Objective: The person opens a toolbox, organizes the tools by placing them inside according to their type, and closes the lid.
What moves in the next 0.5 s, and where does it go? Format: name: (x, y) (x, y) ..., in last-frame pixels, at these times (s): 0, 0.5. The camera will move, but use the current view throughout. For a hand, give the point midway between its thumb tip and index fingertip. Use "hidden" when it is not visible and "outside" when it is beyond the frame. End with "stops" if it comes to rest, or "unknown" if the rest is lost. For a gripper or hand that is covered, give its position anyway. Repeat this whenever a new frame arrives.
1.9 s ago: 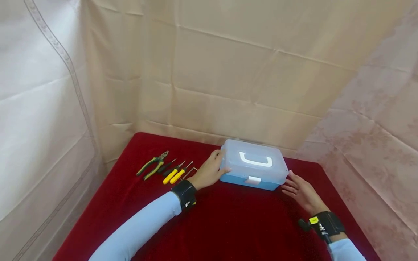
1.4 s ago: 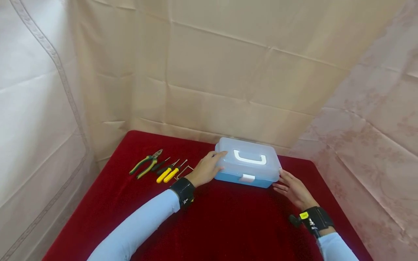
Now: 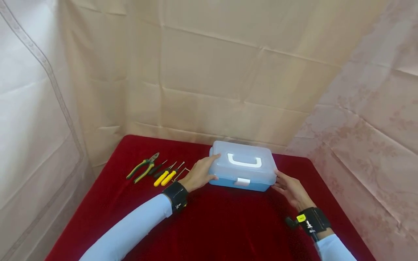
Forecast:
blue plastic toolbox with clear lid: (242, 166) (238, 178)
left hand: (220, 166) (214, 177)
right hand: (277, 171) (275, 181)

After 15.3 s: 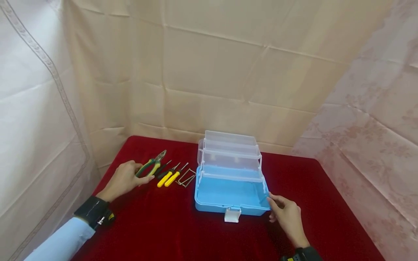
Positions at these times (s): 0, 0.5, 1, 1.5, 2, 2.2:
green and yellow pliers: (153, 165) (154, 163) (157, 161) (160, 162) (165, 162) hidden
left hand: (148, 175) (151, 173) (154, 172) (156, 173) (161, 173) unknown

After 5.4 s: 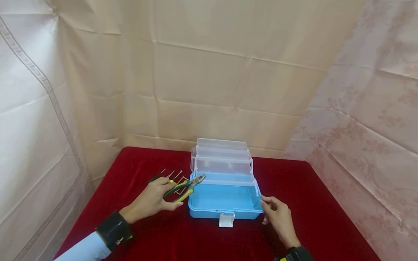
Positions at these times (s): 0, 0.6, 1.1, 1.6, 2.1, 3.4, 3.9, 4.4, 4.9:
green and yellow pliers: (186, 188) (193, 191) (196, 192) (200, 192) (205, 192) (216, 194) (217, 195) (215, 195) (216, 202)
left hand: (180, 197) (186, 200) (189, 201) (193, 201) (196, 200) (207, 201) (209, 200) (211, 197) (210, 202)

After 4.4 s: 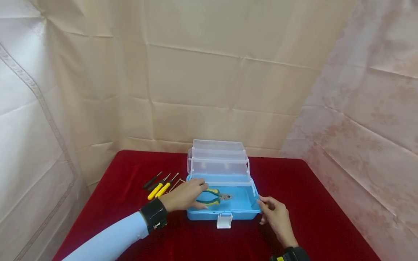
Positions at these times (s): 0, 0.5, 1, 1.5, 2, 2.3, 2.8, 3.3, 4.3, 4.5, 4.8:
left hand: (208, 199) (207, 204) (206, 204) (194, 192) (146, 181) (148, 184) (152, 184) (150, 186) (160, 192) (161, 193) (159, 196)

